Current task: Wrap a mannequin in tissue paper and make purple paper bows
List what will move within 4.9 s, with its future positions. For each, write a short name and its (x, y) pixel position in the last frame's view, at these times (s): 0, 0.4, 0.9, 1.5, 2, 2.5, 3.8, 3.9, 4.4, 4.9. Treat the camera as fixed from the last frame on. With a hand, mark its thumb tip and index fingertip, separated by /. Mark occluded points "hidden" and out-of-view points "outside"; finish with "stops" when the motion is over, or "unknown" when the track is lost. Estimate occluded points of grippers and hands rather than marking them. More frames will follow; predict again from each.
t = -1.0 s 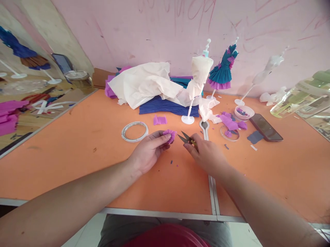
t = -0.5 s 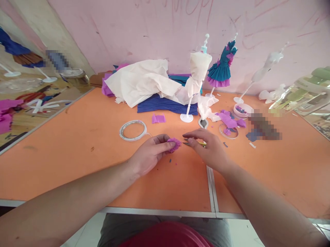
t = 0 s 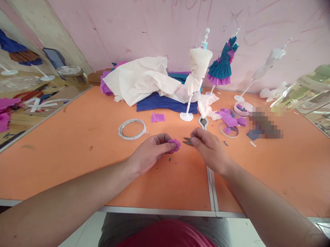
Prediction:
purple paper bow: (174, 145) (180, 154) (175, 146) (178, 144) (179, 145) (180, 153) (177, 157) stops
left hand: (177, 144)/(174, 146) (184, 156)/(181, 156) (182, 153)/(180, 145) (180, 147)/(182, 144) (177, 145)/(180, 145) (177, 145)/(178, 141) (175, 155)/(175, 153) (174, 153)/(174, 151) (175, 153)/(176, 155) (179, 156)/(178, 157)
right hand: (194, 138)/(192, 145) (185, 147)/(181, 142) (183, 145)/(183, 145) (182, 144)/(184, 143) (181, 147)/(182, 141) (182, 153)/(183, 153) (183, 155)/(181, 156) stops

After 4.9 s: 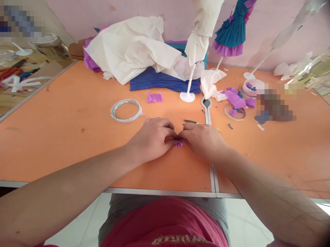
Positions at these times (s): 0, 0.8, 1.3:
left hand: (179, 139)/(178, 140) (175, 139)/(175, 138) (173, 134)/(175, 136)

